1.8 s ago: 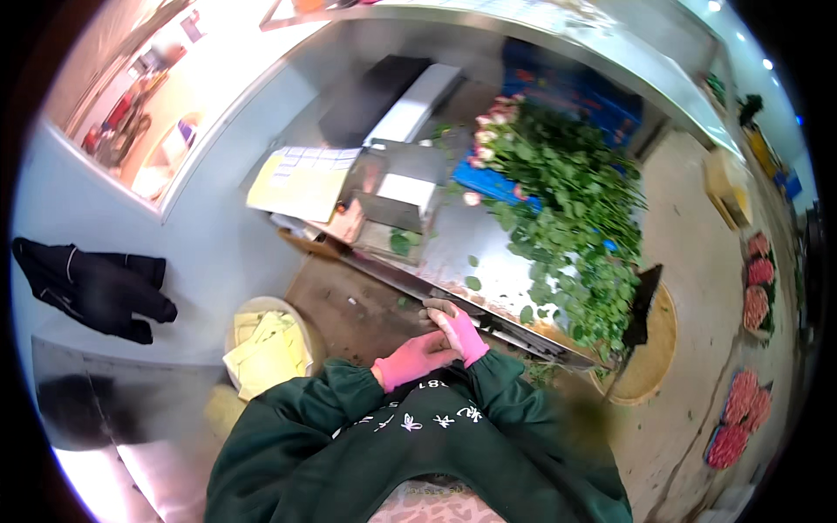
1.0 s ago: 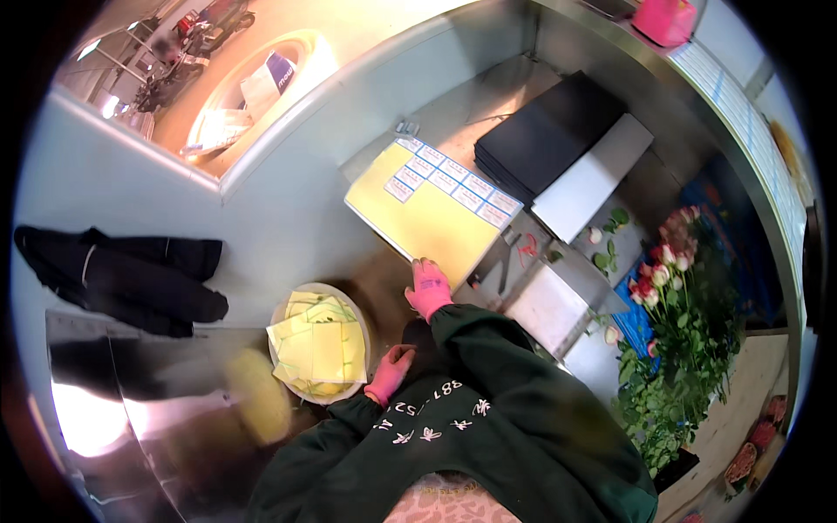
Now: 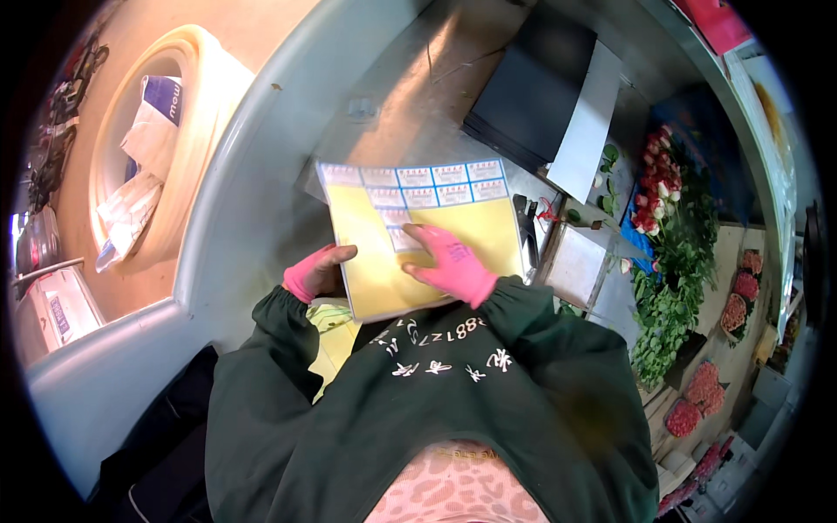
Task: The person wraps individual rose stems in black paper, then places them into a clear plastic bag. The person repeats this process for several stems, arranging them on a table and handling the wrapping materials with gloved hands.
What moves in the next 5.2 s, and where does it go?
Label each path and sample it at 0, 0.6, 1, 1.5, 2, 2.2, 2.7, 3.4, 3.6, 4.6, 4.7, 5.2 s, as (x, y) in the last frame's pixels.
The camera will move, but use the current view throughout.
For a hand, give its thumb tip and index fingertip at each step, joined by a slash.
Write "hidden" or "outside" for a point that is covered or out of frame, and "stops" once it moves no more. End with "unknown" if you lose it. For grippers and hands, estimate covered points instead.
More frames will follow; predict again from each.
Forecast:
yellow label backing sheet: (422, 238) (421, 226) (419, 227) (415, 208) (439, 202) stops
white label sticker with blue border: (405, 239) (395, 233) (395, 231) (494, 182) (552, 255) (568, 311) (588, 428) (566, 457) (578, 450) (575, 444) (559, 462) (582, 357)
left hand: (354, 250)/(378, 245) (356, 268)/(370, 251) (357, 267)/(373, 246) (333, 241)/(346, 233) (420, 238)/(423, 215) (551, 343)/(556, 322) (603, 440)/(604, 436) (614, 459)/(612, 457) (611, 462)/(609, 458) (530, 422)/(522, 411) (526, 422)/(520, 412) (526, 370)/(515, 358)
right hand: (409, 265)/(411, 228) (385, 249)/(393, 234) (392, 241)/(395, 237) (511, 188)/(501, 191) (581, 270)/(569, 251) (600, 335)/(587, 312) (608, 462)/(613, 442) (585, 478)/(580, 471) (592, 472)/(589, 467) (616, 470)/(617, 471) (599, 480)/(595, 478) (654, 243)/(643, 224)

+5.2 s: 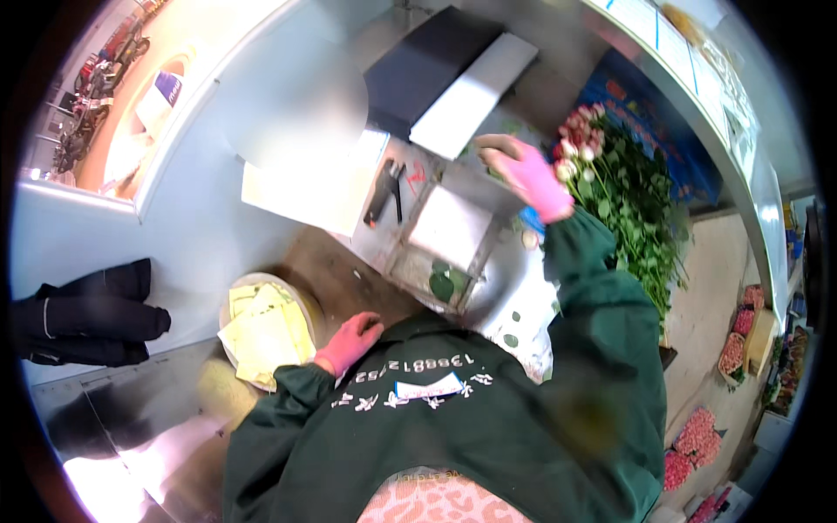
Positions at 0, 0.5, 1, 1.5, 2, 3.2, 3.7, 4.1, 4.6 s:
black corrugated wrapping sheet: (425, 68) (424, 65) (472, 177) (456, 235) (451, 248) (485, 225) stops
white paper strip: (473, 95) (473, 95) (473, 95) (473, 95) (477, 85) (492, 181) (465, 225) (443, 232) (447, 204)
left hand: (380, 329)/(376, 318) (348, 317)/(344, 310) (451, 242)/(461, 238) (431, 256)/(458, 226) (427, 258)/(454, 226) (436, 201)/(442, 219) (414, 251)/(407, 245) (431, 240)/(434, 238) (448, 217)/(455, 227)
right hand: (489, 155)/(481, 144) (385, 135)/(393, 132) (488, 287)/(462, 270) (463, 193)/(469, 178) (445, 154)/(451, 135) (453, 234)/(448, 209) (447, 266)/(462, 241) (460, 265)/(467, 249) (587, 188)/(589, 186)

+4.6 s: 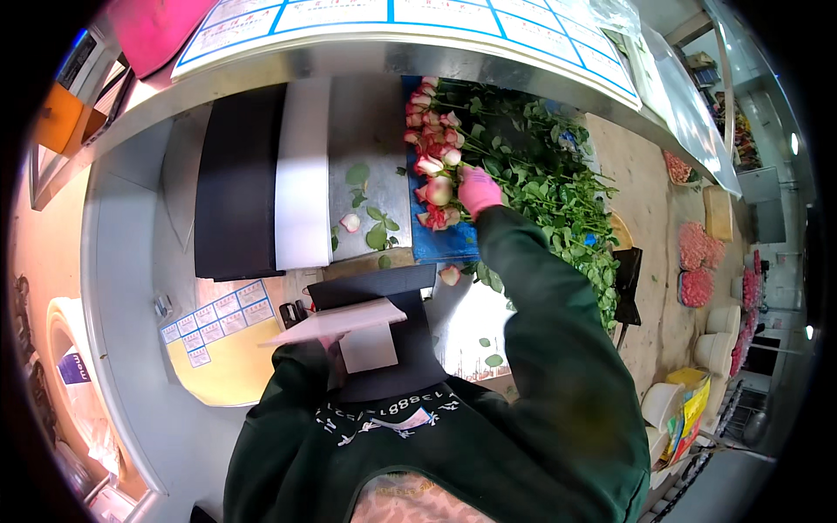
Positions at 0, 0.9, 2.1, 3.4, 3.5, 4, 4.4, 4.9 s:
white paper strip: (356, 329) (337, 313) (358, 321) stops
pink and white rose: (439, 191) (368, 360) (376, 357) (364, 359) (363, 359) (362, 359) (363, 362) (370, 355)
pair of pink and white roses: hidden hidden hidden (486, 190) (622, 189) (473, 152) (446, 150) (642, 194)
left hand: (361, 309)/(372, 306) (361, 326)/(367, 321) (370, 359)/(365, 342) (369, 368)/(364, 344) stops
right hand: (461, 180)/(461, 175) (387, 360)/(388, 355) (394, 348)/(391, 336) (494, 200)/(498, 177) (596, 198)/(599, 181) (494, 166)/(499, 163) (450, 162)/(457, 146) (595, 199)/(618, 173)

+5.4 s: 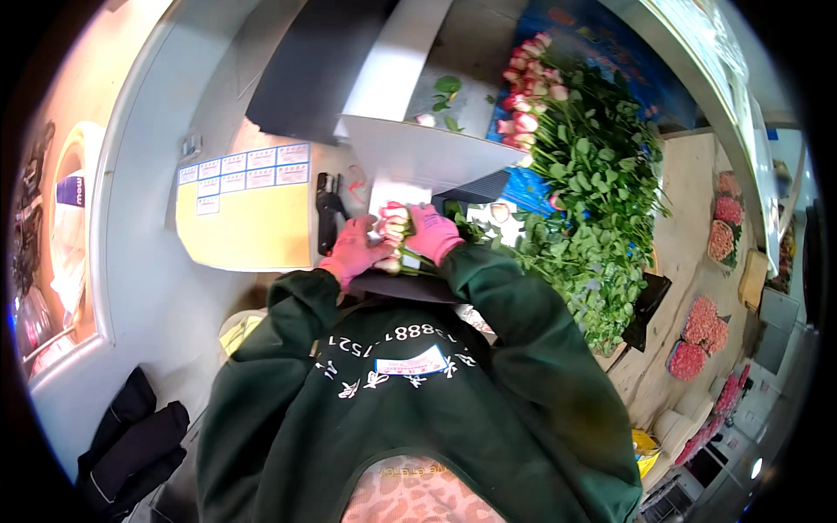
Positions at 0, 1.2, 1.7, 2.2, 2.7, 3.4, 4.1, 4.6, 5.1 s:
white paper strip: (416, 163) (416, 163) (416, 163) (416, 163) (411, 224) (408, 256) (395, 259) (397, 249) (397, 249)
pair of pink and white roses: (394, 222) (382, 246) (389, 235) (388, 236) hidden hidden hidden hidden hidden
pink and white rose: hidden (563, 112) (397, 203) (394, 207) hidden hidden hidden hidden hidden
pink and white rose: hidden hidden hidden hidden hidden (555, 77) (392, 265) (388, 265) (379, 267)
left hand: (390, 248)/(375, 222) (386, 240)/(389, 224) (390, 238)/(402, 217) (391, 233)/(400, 211) (371, 227)/(387, 210) (400, 242)/(415, 223) (409, 234)/(422, 215) (392, 278)/(389, 262) (385, 281)/(385, 265)
right hand: (403, 238)/(408, 207) (573, 135)/(575, 127) (427, 214)/(419, 202) (443, 218)/(447, 204) (420, 285)/(416, 280) (559, 96)/(567, 93) (409, 271)/(406, 258) (472, 241)/(471, 240) (555, 117)/(558, 114)

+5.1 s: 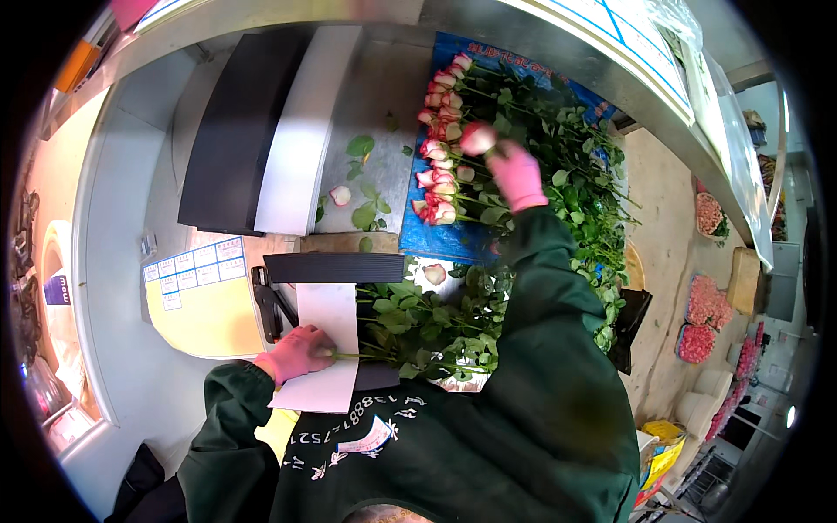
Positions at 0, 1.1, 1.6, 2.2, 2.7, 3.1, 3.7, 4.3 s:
pair of pink and white roses: (477, 139) (452, 290) (327, 325) (327, 323) (325, 329) (329, 328) (330, 325) (324, 331)
pink and white rose: hidden hidden hidden hidden (447, 152) (320, 285) (332, 297) (323, 311)
left hand: (329, 362)/(330, 345) (331, 359)/(333, 345) (330, 350)/(315, 315) (328, 337)/(330, 311) (328, 341)/(327, 317) (330, 337)/(332, 313) (327, 319)/(318, 301) (323, 323)/(325, 303)
right hand: (481, 156)/(488, 150) (469, 343)/(478, 316) (346, 336)/(350, 321) (349, 339)/(350, 328) (506, 252)/(503, 241) (458, 329)/(445, 311) (350, 298)/(354, 285) (438, 222)/(438, 213)

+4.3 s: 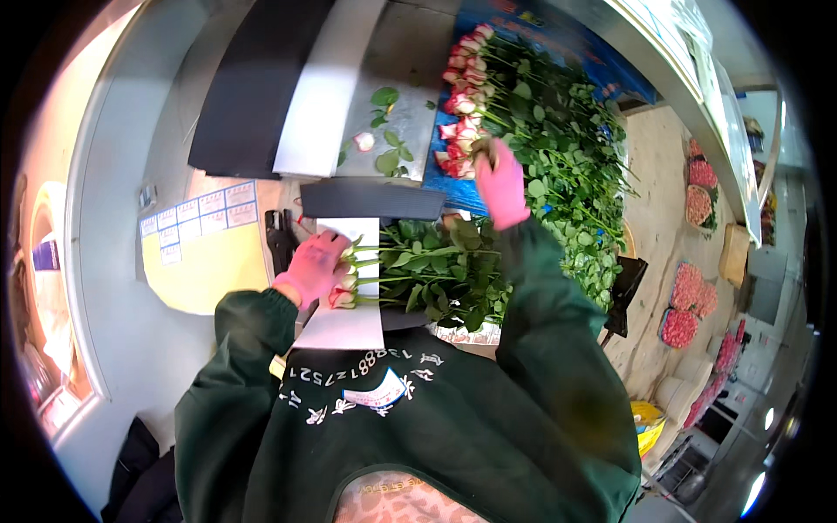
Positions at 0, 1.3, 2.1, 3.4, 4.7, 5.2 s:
black corrugated wrapping sheet: (374, 201) (374, 201) (374, 201) (368, 261) stops
white paper strip: (347, 281) (347, 281) (350, 263) hidden hidden hidden
black plier stapler: (280, 242) (280, 242) (280, 242) (280, 242) (291, 234) (318, 369)
pink and white rose: (460, 146) (352, 231) hidden hidden hidden hidden
left hand: (345, 266)/(348, 246) (348, 264)/(354, 244) (322, 264)/(327, 246) (332, 289)/(326, 276) (369, 306)/(391, 288) (369, 304)/(392, 290)
right hand: (470, 170)/(470, 162) (370, 237)/(373, 231) (376, 240)/(385, 248) (359, 279)/(357, 244) (295, 332)/(294, 318) (330, 395)/(329, 346)

